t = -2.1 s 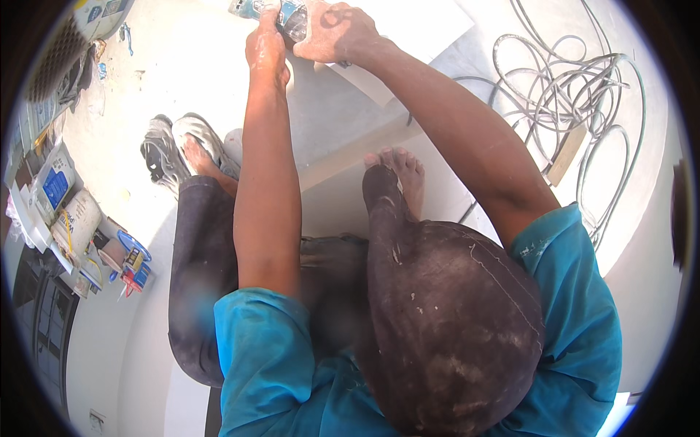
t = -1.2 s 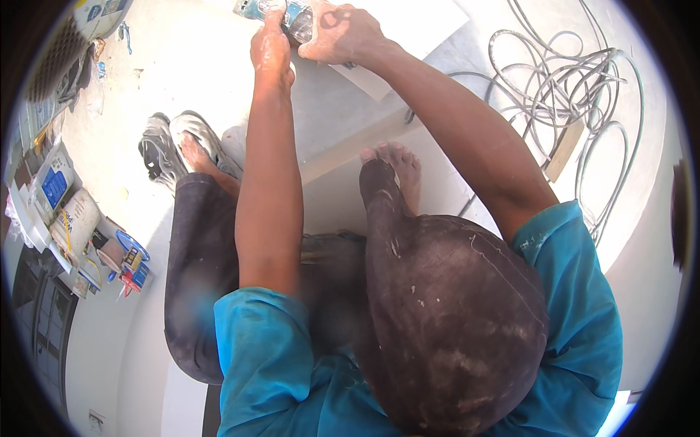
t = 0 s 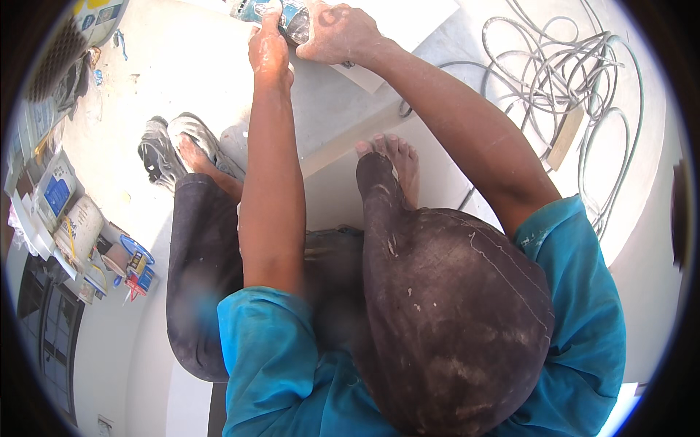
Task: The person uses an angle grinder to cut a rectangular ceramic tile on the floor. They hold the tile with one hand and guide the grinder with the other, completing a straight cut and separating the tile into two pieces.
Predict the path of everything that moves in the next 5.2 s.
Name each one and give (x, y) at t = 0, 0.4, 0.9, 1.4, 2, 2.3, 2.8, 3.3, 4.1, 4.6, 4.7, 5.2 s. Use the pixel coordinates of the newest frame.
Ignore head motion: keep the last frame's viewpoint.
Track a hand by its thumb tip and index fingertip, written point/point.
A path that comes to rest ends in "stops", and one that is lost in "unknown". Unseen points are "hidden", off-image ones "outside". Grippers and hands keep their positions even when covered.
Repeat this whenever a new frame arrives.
teal angle grinder: (276, 13) (279, 14) (280, 14) (282, 16) (287, 16) (288, 16) (290, 18) (293, 19) (294, 21) stops
left hand: (274, 7)/(276, 16) (276, 9)/(275, 18) (280, 8)/(278, 16) (285, 10)/(278, 16) (291, 13)/(277, 17) (293, 13)/(279, 17) (294, 15)/(268, 15) (297, 15)/(284, 14) (296, 14)/(284, 15) (290, 16)/(284, 18) (290, 16)/(286, 18) (294, 21)/(290, 23)
right hand: (298, 43)/(301, 28) (304, 42)/(306, 34) (304, 45)/(309, 32) (310, 47)/(321, 36) (319, 57)/(331, 28) (321, 55)/(332, 29) (327, 54)/(338, 46) (330, 53)/(341, 48) (330, 54)/(339, 49) (335, 57)/(340, 51) stops

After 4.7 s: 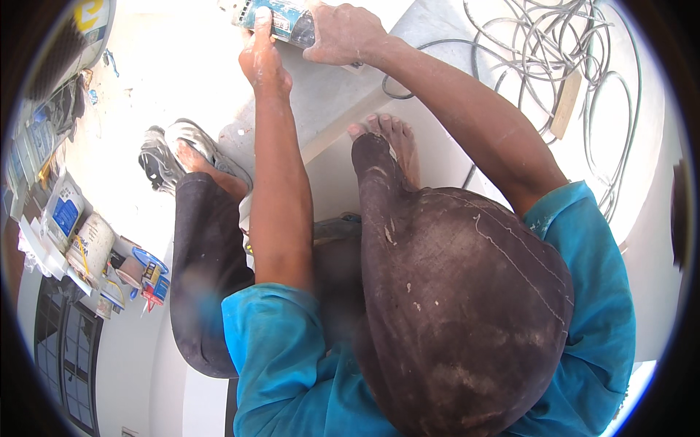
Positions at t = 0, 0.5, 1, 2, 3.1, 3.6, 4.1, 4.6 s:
teal angle grinder: (277, 19) (276, 18) (279, 18) (284, 18) (291, 20) stops
left hand: (265, 12)/(264, 16) (270, 16)/(268, 20) (296, 39)/(302, 27) (297, 36)/(299, 27) (297, 30)/(298, 24) stops
right hand: (319, 46)/(321, 40) (319, 45)/(323, 41) (318, 54)/(322, 27) (325, 54)/(325, 25) (333, 60)/(335, 38) (337, 58)/(348, 49) stops

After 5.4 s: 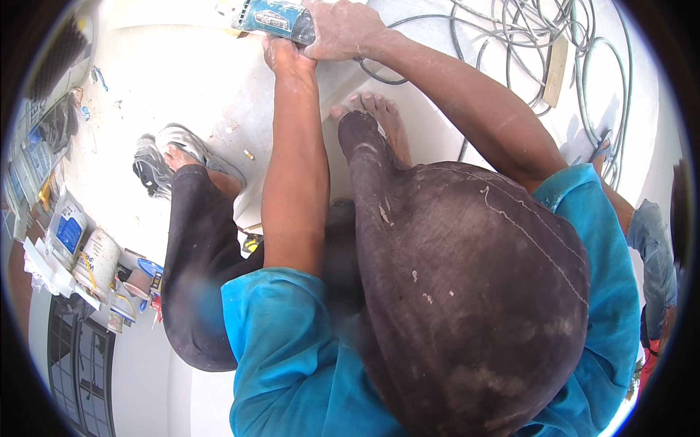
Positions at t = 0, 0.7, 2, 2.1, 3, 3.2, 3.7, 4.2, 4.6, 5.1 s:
teal angle grinder: (273, 16) (276, 18) (277, 17) (278, 18) (279, 19) (275, 18) outside outside hidden hidden
left hand: (271, 20)/(277, 14) (270, 20)/(277, 14) (271, 21)/(274, 16) (270, 20)/(274, 15) (270, 21)/(275, 19) (270, 21)/(277, 18) (259, 36)/(261, 35) outside outside unknown
right hand: (316, 45)/(323, 29) (316, 49)/(325, 31) (319, 50)/(329, 32) (318, 49)/(329, 31) (319, 48)/(326, 26) (318, 50)/(325, 25) (295, 12)/outside outside unknown

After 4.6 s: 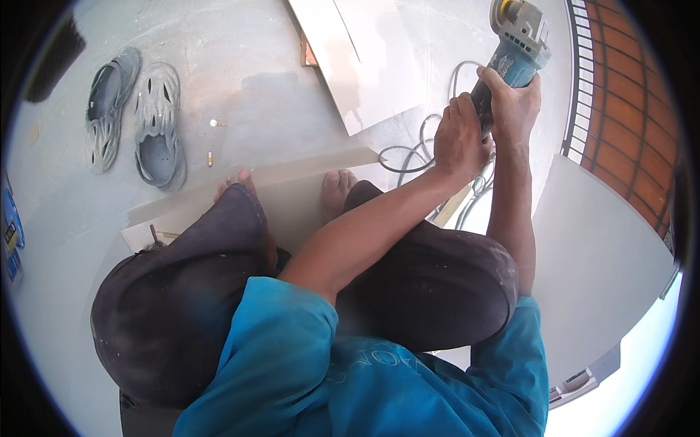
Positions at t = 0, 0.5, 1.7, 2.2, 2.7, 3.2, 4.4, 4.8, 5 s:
teal angle grinder: (511, 66) (572, 143) (433, 143) (430, 139) (429, 136) (429, 137) (430, 134) stops
left hand: (487, 138)/(470, 104) (544, 215)/(531, 159) (458, 186)/(431, 160) (451, 182)/(433, 161) (452, 180)/(429, 158) (452, 179)/(429, 157) (453, 176)/(432, 155) (456, 174)/(434, 152) (456, 172)/(435, 152)
right hand: (482, 66)/(508, 63) (552, 141)/(558, 135) (428, 159)/(429, 144) (424, 154)/(426, 141) (424, 153)/(426, 140) (422, 153)/(426, 140) (424, 149)/(425, 136) stops

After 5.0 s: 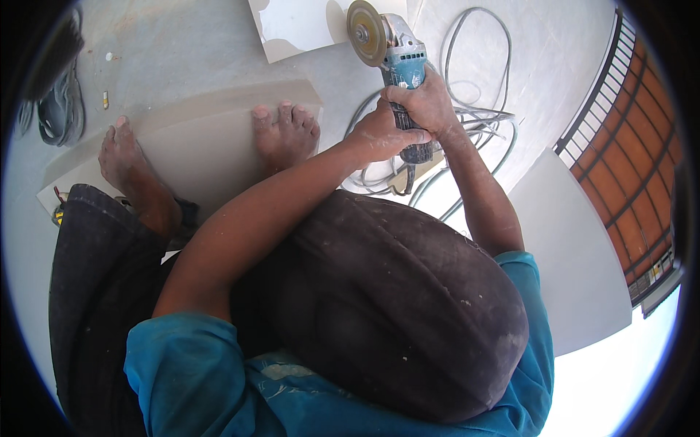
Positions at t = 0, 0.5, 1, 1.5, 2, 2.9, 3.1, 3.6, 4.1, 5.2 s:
teal angle grinder: (406, 72) (407, 67) (407, 62) (408, 56) (408, 50) (408, 42) (408, 38) (408, 34) (408, 28) (408, 17)
left hand: (427, 138)/(405, 103) (429, 135)/(403, 97) (425, 128)/(405, 99) (430, 125)/(402, 93) (432, 120)/(399, 87) (436, 112)/(396, 82) (439, 110)/(399, 79) (437, 104)/(396, 76) (436, 100)/(400, 75) (431, 86)/(412, 73)
right hand: (388, 92)/(397, 76) (390, 88)/(399, 75) (389, 83)/(397, 70) (390, 77)/(397, 64) (389, 71)/(396, 59) (388, 62)/(395, 52) (388, 60)/(394, 50) (388, 54)/(395, 46) (388, 49)/(396, 43) (388, 36)/(393, 32)

